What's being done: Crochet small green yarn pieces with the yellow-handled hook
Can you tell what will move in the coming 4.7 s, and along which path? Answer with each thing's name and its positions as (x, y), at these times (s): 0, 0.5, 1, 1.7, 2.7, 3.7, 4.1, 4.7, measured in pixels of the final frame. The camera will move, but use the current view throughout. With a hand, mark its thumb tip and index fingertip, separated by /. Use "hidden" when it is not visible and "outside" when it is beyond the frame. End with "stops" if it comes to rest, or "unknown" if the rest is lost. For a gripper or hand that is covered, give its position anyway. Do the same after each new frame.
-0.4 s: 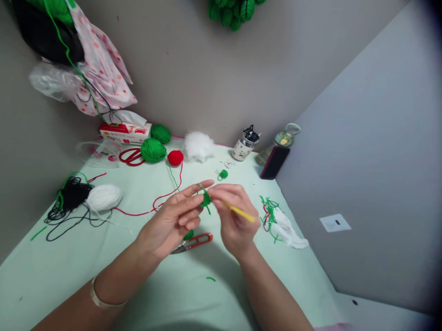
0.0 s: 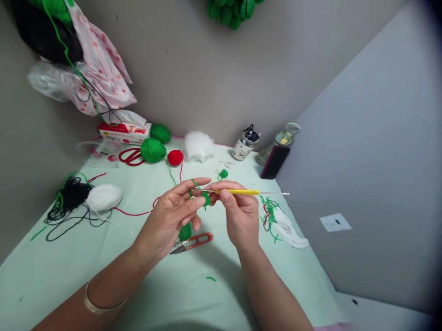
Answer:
yellow-handled crochet hook: (240, 192) (249, 185) (215, 234) (228, 222) (239, 190) (248, 187) (244, 224) (252, 192)
left hand: (210, 197)/(212, 181) (206, 193)/(209, 183) (206, 194)/(206, 177) (205, 192)/(208, 182) (207, 193)/(206, 179) (202, 188)/(204, 183) (206, 194)/(203, 177) (202, 192)/(204, 174)
right hand: (222, 190)/(212, 189) (237, 185)/(223, 189) (207, 208)/(193, 201) (212, 202)/(202, 195) (224, 187)/(215, 186) (233, 186)/(220, 188) (217, 210)/(205, 201) (232, 190)/(219, 190)

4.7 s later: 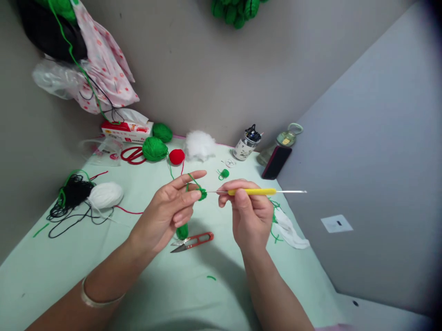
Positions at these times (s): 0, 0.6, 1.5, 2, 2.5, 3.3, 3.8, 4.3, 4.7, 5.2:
yellow-handled crochet hook: (254, 191) (250, 191) (244, 191) (244, 190) (239, 189) (251, 206) (254, 202) (223, 228) (247, 198) (241, 190)
green crocheted piece: (202, 195) (201, 192) (209, 194) (206, 192) (208, 194) (203, 195) (202, 194) (202, 197) (207, 199) (210, 201)
left hand: (205, 191)/(206, 173) (203, 189)/(207, 177) (211, 194)/(210, 181) (205, 190)/(208, 181) (208, 191)/(210, 176) (205, 192)/(205, 177) (207, 193)/(211, 179) (210, 193)/(210, 176) (208, 197)/(214, 179) (210, 199)/(213, 180)
right hand: (235, 189)/(221, 189) (230, 187)/(219, 187) (223, 189)/(214, 187) (226, 186)/(218, 186) (221, 190)/(216, 187) (225, 200)/(214, 196) (226, 197)/(216, 194) (210, 204)/(200, 197) (223, 192)/(214, 191) (224, 189)/(216, 191)

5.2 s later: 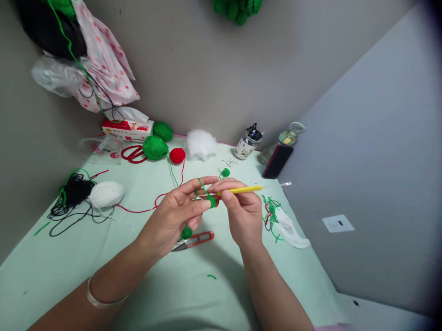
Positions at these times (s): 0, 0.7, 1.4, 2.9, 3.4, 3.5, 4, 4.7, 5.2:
yellow-handled crochet hook: (243, 189) (255, 201) (252, 216) (245, 191) (252, 184) (254, 194) (260, 196) (257, 187) (251, 184)
green crocheted piece: (212, 200) (206, 196) (204, 195) (209, 197) (207, 197) (205, 197) (202, 192) (204, 194) (206, 198)
left hand: (212, 198)/(215, 179) (209, 194)/(210, 177) (206, 193)/(202, 171) (212, 195)/(214, 179) (208, 195)/(211, 181) (207, 195)/(209, 180) (207, 192)/(210, 176) (207, 193)/(212, 180) (209, 196)/(212, 181)
right hand: (225, 188)/(217, 190) (228, 198)/(218, 195) (223, 205)/(213, 201) (226, 188)/(216, 189) (236, 185)/(224, 190) (232, 192)/(220, 192) (235, 193)/(224, 192) (235, 186)/(225, 187) (236, 184)/(225, 188)

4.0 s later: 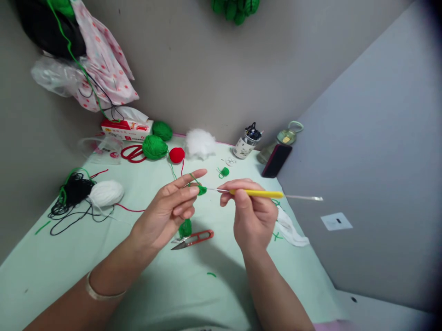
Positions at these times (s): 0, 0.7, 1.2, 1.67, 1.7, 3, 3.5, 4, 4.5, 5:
yellow-handled crochet hook: (258, 193) (256, 185) (249, 182) (219, 238) (219, 236) (247, 181) (244, 222) (255, 188) (223, 226) (245, 198)
right hand: (234, 191)/(223, 189) (233, 184)/(223, 185) (235, 182)/(224, 186) (209, 206)/(196, 199) (212, 204)/(198, 197) (232, 180)/(222, 184) (216, 206)/(205, 199) (235, 186)/(223, 188) (212, 202)/(199, 194) (222, 190)/(214, 188)

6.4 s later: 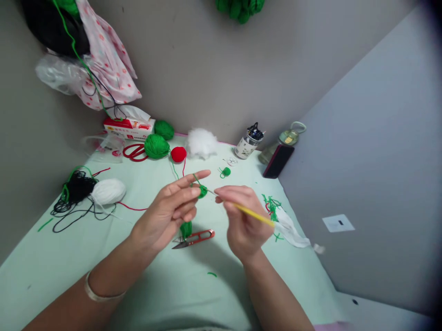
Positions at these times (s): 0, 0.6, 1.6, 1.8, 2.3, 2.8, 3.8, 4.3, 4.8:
yellow-handled crochet hook: (254, 214) (249, 187) (247, 186) (238, 198) (249, 182) (280, 218) (239, 231) (223, 232) (190, 234)
green crocheted piece: (202, 191) (209, 197) (203, 192) (208, 193) (202, 197) (215, 231) (202, 245) (204, 230) (197, 229)
left hand: (208, 189)/(212, 174) (212, 193)/(215, 175) (207, 187)/(205, 167) (210, 189)/(208, 171) (207, 192)/(213, 175) (221, 230)/(225, 206) (223, 230)/(218, 221) (217, 227)/(212, 216) (201, 216)/(201, 215)
right hand: (223, 202)/(213, 196) (234, 185)/(224, 186) (227, 186)/(216, 187) (216, 189)/(208, 186) (234, 180)/(226, 186) (262, 213)/(249, 218) (218, 230)/(218, 226) (216, 225)/(209, 224) (209, 229)/(196, 225)

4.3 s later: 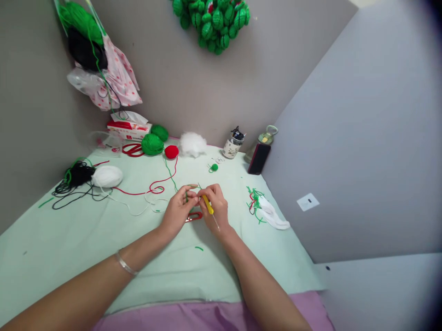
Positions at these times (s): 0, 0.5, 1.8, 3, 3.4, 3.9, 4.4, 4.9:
yellow-handled crochet hook: (208, 204) (179, 206) (179, 221) (178, 222) (178, 223) (172, 231) (186, 218) (183, 214)
left hand: (202, 196)/(199, 190) (189, 190)/(190, 192) (199, 200)/(191, 202) (199, 206)/(194, 202) (198, 205)/(193, 204) (196, 211)/(190, 209) (197, 202)/(187, 191) (193, 200)/(191, 200)
right hand: (202, 197)/(196, 198) (196, 202)/(184, 198) (197, 194)/(199, 194) (201, 196)/(202, 200) (201, 195)/(203, 198) (192, 202)/(198, 205) (200, 195)/(202, 198) (200, 195)/(200, 199)

